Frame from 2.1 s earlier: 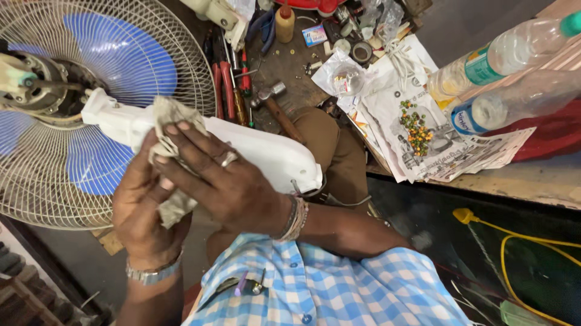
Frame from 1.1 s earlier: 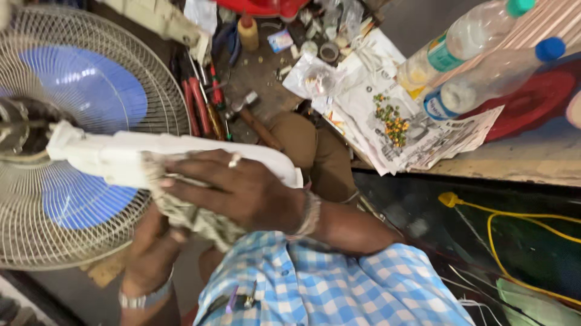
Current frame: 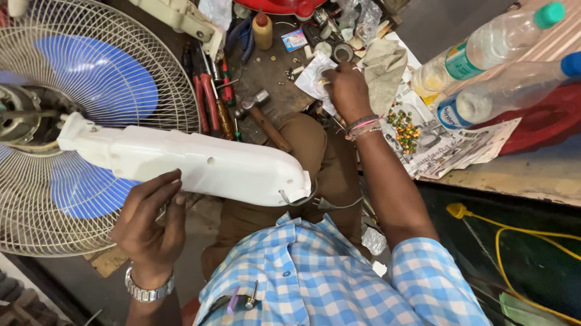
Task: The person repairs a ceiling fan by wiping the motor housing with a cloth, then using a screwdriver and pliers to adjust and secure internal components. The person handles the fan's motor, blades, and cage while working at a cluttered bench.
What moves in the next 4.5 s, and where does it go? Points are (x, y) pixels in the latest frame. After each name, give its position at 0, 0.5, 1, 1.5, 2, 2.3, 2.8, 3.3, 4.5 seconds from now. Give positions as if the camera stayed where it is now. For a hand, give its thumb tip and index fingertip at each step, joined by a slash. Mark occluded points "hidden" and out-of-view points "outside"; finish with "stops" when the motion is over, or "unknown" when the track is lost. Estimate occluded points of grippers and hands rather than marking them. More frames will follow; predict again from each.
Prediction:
clear plastic parts packet: (318, 77) (395, 33) (370, 72) (365, 73) stops
left hand: (178, 189)/(174, 181) (170, 186)/(163, 175) (179, 187)/(171, 176) (176, 183)/(169, 173) (173, 180)/(166, 172) (117, 165)/(103, 157) (21, 130)/outside outside outside
right hand: (327, 87)/(325, 76) (413, 26)/(418, 18) (317, 64)/(316, 59) (303, 51)/(303, 44) (297, 54)/(297, 50) (287, 30)/(283, 27) (93, 98)/(84, 88) (26, 99)/(16, 93) (120, 83)/(117, 77)

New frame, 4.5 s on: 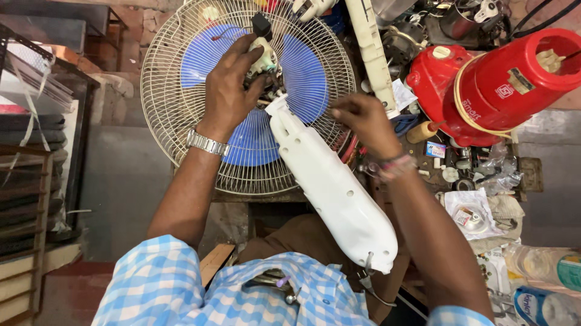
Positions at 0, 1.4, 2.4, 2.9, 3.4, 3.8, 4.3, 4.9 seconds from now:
left hand: (265, 79)/(260, 50) (260, 99)/(264, 89) (261, 90)/(261, 89) (267, 92)/(269, 92) (260, 76)/(254, 79) (259, 91)/(254, 87) (248, 90)/(248, 76) (272, 80)/(263, 76)
right hand: (333, 113)/(332, 107) (388, 185)/(391, 180) stops

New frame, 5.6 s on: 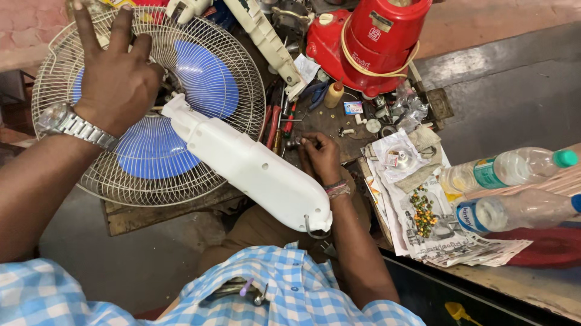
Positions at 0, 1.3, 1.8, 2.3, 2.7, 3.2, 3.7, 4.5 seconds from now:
small white cylindrical part: (348, 131) (348, 131) (348, 131) (348, 131) (348, 131) (348, 131) (365, 108) (334, 113)
left hand: (150, 74)/(135, 82) (149, 77)/(145, 81) (259, 139)/(262, 129) (280, 129)/(293, 123) (225, 119)/(222, 115) (221, 114)/(217, 112) stops
right hand: (303, 140)/(305, 135) (305, 139)/(305, 133) (302, 136)/(297, 134) (308, 147)/(303, 143) (361, 137)/(354, 131) (349, 134)/(348, 128) (364, 114)/(367, 105) (332, 145)/(330, 141)

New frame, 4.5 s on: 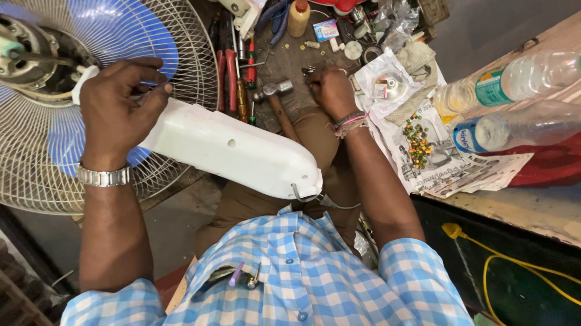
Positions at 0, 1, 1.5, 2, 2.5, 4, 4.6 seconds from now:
left hand: (163, 88)/(158, 84) (135, 69)/(133, 66) (131, 80)/(126, 68) (124, 83)/(123, 77) (125, 78)/(122, 77) outside/(25, 169) outside/(29, 165)
right hand: (313, 85)/(310, 81) (296, 81)/(294, 75) (297, 91)/(295, 86) (317, 154)/(316, 142) (405, 167)/(404, 149) (454, 136)/(445, 137) (404, 135)/(385, 127)

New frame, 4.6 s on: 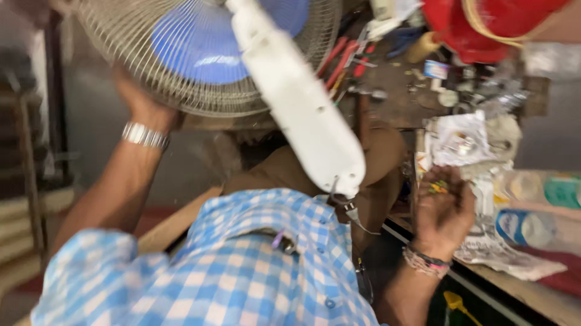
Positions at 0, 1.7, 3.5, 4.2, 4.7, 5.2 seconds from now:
wooden-handled hammer: (364, 113) (364, 113) (364, 113) (364, 113) (364, 106) (393, 96)
long cream plastic fan housing piece: (386, 16) outside hidden hidden hidden hidden
left hand: (113, 57)/(155, 40) outside unknown
right hand: (473, 185)/(458, 170) (395, 74)/(406, 65) (400, 68)/(410, 60) (387, 71)/(392, 65) (361, 96)/(374, 88) (376, 108)/(399, 80)

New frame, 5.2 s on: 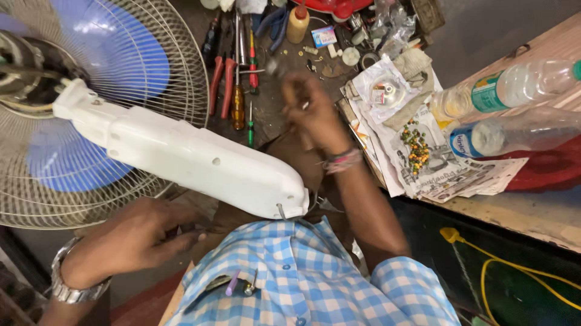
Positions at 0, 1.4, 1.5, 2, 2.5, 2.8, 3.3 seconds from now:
wooden-handled hammer: (292, 98) (303, 87) stops
red-handled pliers: (222, 80) (222, 80) (222, 80) (228, 49) (228, 37) (228, 30) (249, 69)
small green screwdriver: (251, 129) (255, 133) (256, 131) (260, 118) (256, 120) (258, 110) hidden
amber-handled screwdriver: (238, 106) (238, 106) (246, 88) (256, 81) stops
left hand: (196, 240)/(205, 224) (251, 151)/(235, 128) (257, 142)/(240, 114) (247, 94)/(237, 66) (249, 33)/(204, 11) (257, 43)/(217, 23) (253, 98)/(236, 71)
right hand: (288, 110)/(293, 73) (257, 121)/(246, 114) (260, 119)/(251, 112) (267, 118)/(261, 102) (266, 117)/(253, 101) (269, 115)/(262, 100) (270, 115)/(266, 102)

